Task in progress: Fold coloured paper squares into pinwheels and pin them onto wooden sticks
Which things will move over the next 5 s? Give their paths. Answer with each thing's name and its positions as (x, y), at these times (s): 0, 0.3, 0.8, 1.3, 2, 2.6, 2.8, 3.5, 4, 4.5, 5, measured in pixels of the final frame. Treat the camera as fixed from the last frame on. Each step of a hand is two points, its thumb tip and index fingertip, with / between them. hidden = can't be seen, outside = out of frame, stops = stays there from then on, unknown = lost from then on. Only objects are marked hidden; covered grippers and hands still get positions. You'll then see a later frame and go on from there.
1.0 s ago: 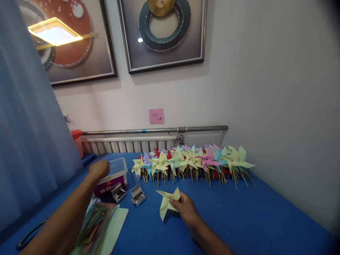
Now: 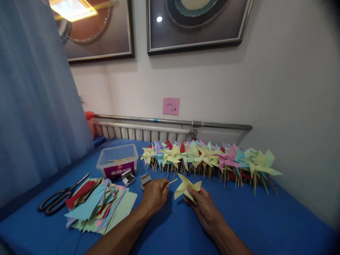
pale yellow paper pinwheel: (186, 188) (185, 188) (184, 189) (184, 190) (184, 190) (185, 190) (185, 190) (184, 189) (184, 189) (185, 188) (182, 180)
thin wooden stick: (171, 182) (173, 186) (174, 192) hidden hidden hidden hidden hidden hidden hidden hidden
left hand: (166, 185)/(169, 188) (168, 188)/(171, 191) (171, 196)/(177, 199) (172, 195)/(176, 199) (172, 195)/(176, 199) (173, 196)/(177, 201) (173, 196)/(177, 201) (172, 196)/(176, 201) (172, 197)/(175, 202) (173, 196)/(176, 200) (174, 198)/(173, 201)
right hand: (185, 186)/(187, 186) (185, 188)/(186, 187) (183, 188)/(184, 187) (183, 188)/(185, 187) (183, 189)/(184, 188) (183, 188)/(184, 188) (184, 188)/(185, 187) (184, 187)/(184, 186) (184, 188)/(184, 185) (185, 187)/(186, 185) (193, 179)/(191, 182)

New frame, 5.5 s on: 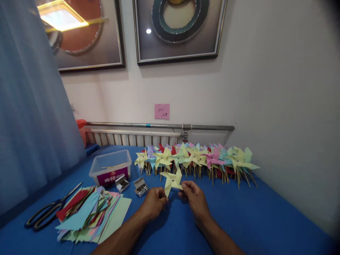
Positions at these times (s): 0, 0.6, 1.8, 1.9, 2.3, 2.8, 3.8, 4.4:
pale yellow paper pinwheel: (173, 181) (181, 184) (176, 177) (176, 178) (175, 177) (175, 177) (173, 175) (174, 173)
thin wooden stick: hidden (172, 200) (170, 191) stops
right hand: (181, 182)/(181, 185) (181, 182)/(184, 180) (188, 176)/(187, 182) (187, 177)/(188, 184) (180, 183)/(182, 189) (184, 178)/(185, 186) (177, 184)/(178, 191) (172, 192)/(173, 196)

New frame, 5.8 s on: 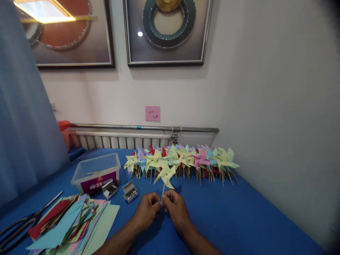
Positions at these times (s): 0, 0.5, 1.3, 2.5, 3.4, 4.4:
pale yellow paper pinwheel: (166, 174) (168, 174) (165, 176) (132, 163) stops
thin wooden stick: (163, 191) (163, 190) (163, 190) (137, 175) hidden hidden
left hand: (166, 200)/(159, 206) (163, 200)/(157, 204) (161, 202)/(158, 207) (141, 181)/(143, 184) (130, 180)/(131, 178) (138, 174)/(139, 176)

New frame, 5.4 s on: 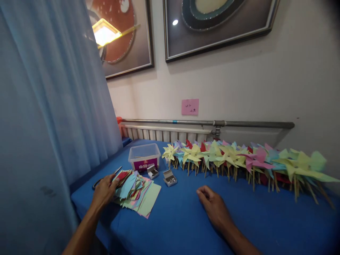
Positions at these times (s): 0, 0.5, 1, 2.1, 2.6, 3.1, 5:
red paper square: (122, 177) (119, 175) (116, 173) (206, 186) (206, 187) (206, 189) (204, 191)
right hand: (197, 189)/(197, 196) (197, 190)/(197, 196) (196, 190)/(197, 196) (211, 181)/(209, 180) (206, 183)/(204, 181) (208, 183)/(205, 183) unknown

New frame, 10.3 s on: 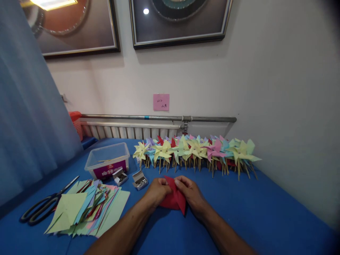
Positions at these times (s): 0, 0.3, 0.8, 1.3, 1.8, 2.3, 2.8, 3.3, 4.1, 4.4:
right hand: (175, 179)/(174, 185) (172, 184)/(175, 185) (172, 185)/(176, 184) (173, 186)/(175, 185) (175, 184)/(175, 183) (175, 184)/(176, 183) (175, 184)/(175, 183) (174, 184)/(175, 182) (173, 183)/(176, 175) (173, 183)/(176, 176)

